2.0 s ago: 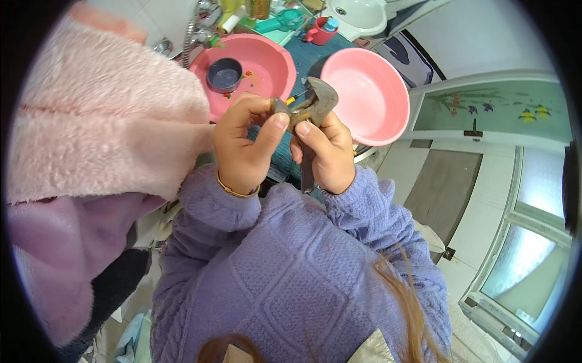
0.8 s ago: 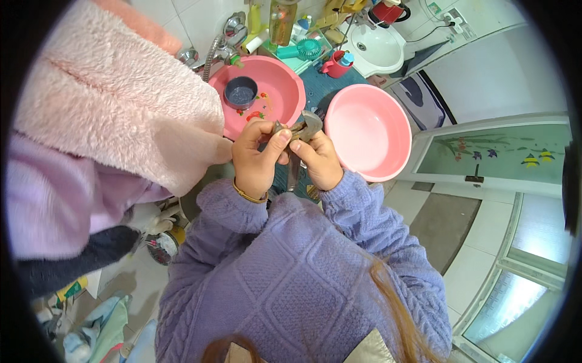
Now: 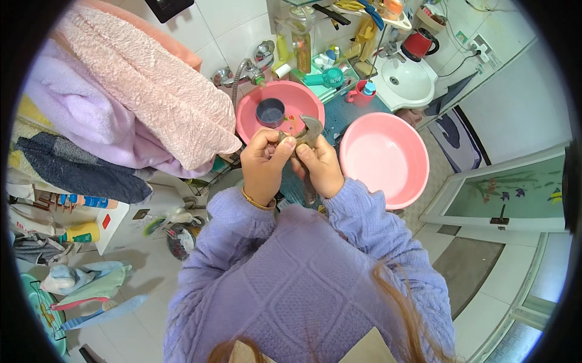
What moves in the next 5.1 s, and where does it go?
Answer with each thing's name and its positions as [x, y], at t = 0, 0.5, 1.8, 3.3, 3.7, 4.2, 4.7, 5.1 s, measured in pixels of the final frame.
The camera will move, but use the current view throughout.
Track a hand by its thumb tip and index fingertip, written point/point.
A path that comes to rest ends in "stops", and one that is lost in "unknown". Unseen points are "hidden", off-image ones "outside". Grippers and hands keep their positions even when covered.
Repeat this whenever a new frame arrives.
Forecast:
adjustable metal wrench: [304, 150] [304, 142] [304, 138] [300, 139] [319, 142] [335, 142] stops
left hand: [290, 141]/[290, 141] [280, 131]/[283, 128] [278, 120]/[282, 119] [295, 131]/[295, 124] [259, 93]/[275, 93] [262, 87]/[268, 86] stops
right hand: [298, 146]/[292, 135] [299, 145]/[294, 132] [309, 151]/[309, 161] [305, 157]/[303, 166] [319, 156]/[316, 165] [334, 155]/[330, 164] stops

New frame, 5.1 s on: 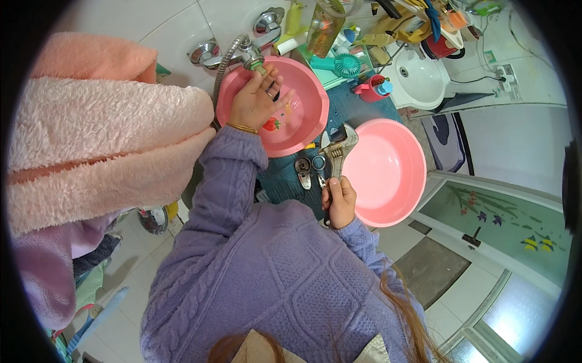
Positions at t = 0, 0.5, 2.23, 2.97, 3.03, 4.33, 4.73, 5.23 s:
adjustable metal wrench: [336, 162] [335, 163] [272, 194] [254, 185] [253, 183] [255, 182] stops
green faucet cartridge with stem: [257, 66] [257, 66] [255, 64] [244, 68] [244, 67] [255, 67] [249, 68] [249, 68]
left hand: [258, 72]/[269, 69] [255, 73]/[267, 73] [241, 75]/[250, 77] [247, 77]/[243, 83] [245, 78]/[241, 85] [247, 73]/[250, 90] [245, 76]/[245, 92] [244, 77]/[244, 93]
right hand: [334, 178]/[328, 187] [333, 180]/[328, 188] [271, 205]/[270, 203] [248, 194]/[245, 185] [249, 194]/[244, 184] stops

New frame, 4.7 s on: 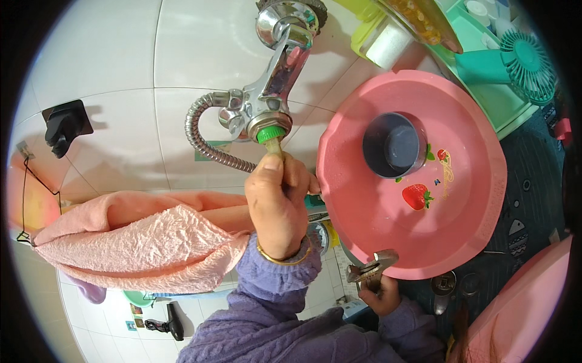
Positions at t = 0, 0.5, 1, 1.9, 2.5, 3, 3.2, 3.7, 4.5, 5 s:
adjustable metal wrench: [373, 277] [375, 275] [375, 272] [376, 268] [375, 263] [373, 268] [372, 268] [375, 273] [378, 272] [380, 294]
left hand: [270, 156]/[287, 180] [272, 156]/[287, 182] [269, 150]/[309, 153] [274, 140]/[295, 170] [275, 137]/[283, 168] [276, 139]/[290, 171] [269, 136]/[274, 170] [271, 142]/[277, 177] [287, 147]/[279, 174] [286, 139]/[306, 172]
right hand: [357, 295]/[361, 276] [358, 294]/[363, 276] [361, 291]/[364, 272] [362, 287]/[365, 271] [362, 283]/[365, 265] [361, 284]/[364, 268] [360, 284]/[364, 266] [359, 287]/[363, 263] [362, 285]/[364, 264] [359, 300]/[363, 294]

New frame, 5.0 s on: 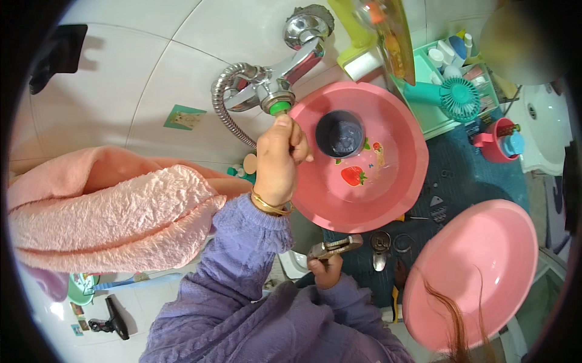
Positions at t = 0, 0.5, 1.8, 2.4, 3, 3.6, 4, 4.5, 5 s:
adjustable metal wrench: [329, 253] [378, 282] [373, 297] [386, 318] [381, 311] [379, 310] [384, 314] [386, 306] [377, 302]
green faucet cartridge with stem: [280, 109] [286, 112] [278, 110] [276, 109] [272, 111] [269, 112] [271, 110] [279, 111] [270, 113]
left hand: [283, 113]/[294, 140] [290, 124]/[324, 125] [306, 113]/[325, 114] [297, 109]/[312, 100] [299, 111]/[317, 107] [303, 113]/[326, 124] [302, 112]/[317, 125] [311, 115]/[326, 126] [303, 114]/[326, 116]
right hand: [313, 259]/[313, 255] [353, 286]/[359, 282] [351, 302]/[362, 298] [364, 320]/[373, 313] [356, 316]/[365, 304] [359, 314]/[365, 312] [362, 317]/[369, 315] [363, 310]/[369, 304] [357, 306]/[362, 301]

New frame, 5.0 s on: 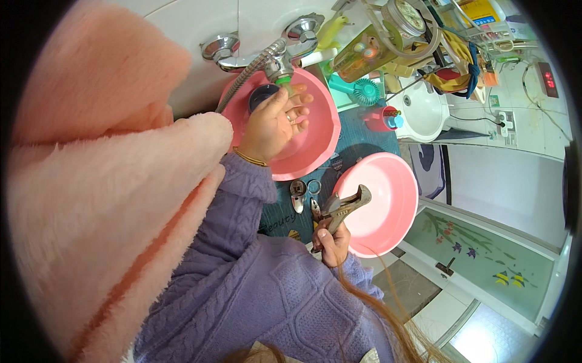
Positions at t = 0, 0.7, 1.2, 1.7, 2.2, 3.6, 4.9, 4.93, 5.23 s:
adjustable metal wrench: [334, 221] [336, 221] [334, 208] [327, 200] [330, 207] [355, 215] [309, 165] stops
left hand: [286, 87]/[300, 91] [284, 85]/[293, 91] [289, 97]/[292, 102] [327, 191]/[330, 176] [294, 174]/[305, 170] [288, 142]/[281, 137] [293, 153]/[287, 135] stops
right hand: [321, 228]/[320, 225] [321, 231]/[322, 225] [321, 218]/[320, 217] [315, 216]/[312, 217] [341, 198]/[331, 192] [359, 203]/[355, 198] [309, 150]/[304, 154] stops

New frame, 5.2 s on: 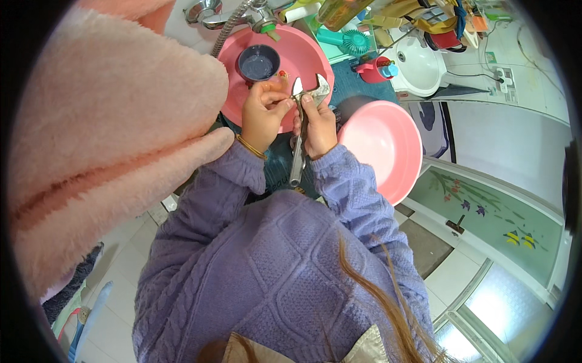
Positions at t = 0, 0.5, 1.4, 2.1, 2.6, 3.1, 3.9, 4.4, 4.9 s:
adjustable metal wrench: [305, 115] [302, 113] [305, 114] [303, 113] [305, 105] [310, 97] [317, 113] [296, 102] [295, 109]
left hand: [289, 102]/[280, 88] [289, 99]/[279, 89] [291, 97]/[288, 67] [288, 96]/[290, 64] [287, 85]/[286, 77] [294, 77]/[294, 73] [296, 100]/[295, 87] [297, 91]/[302, 90] [290, 89]/[298, 92]
right hand: [306, 97]/[300, 102] [308, 92]/[298, 98] [313, 93]/[302, 94] [310, 89]/[298, 96] [301, 97]/[303, 98] [303, 93]/[306, 88] [303, 116]/[311, 85] [293, 117]/[287, 120] [290, 126]/[283, 128]

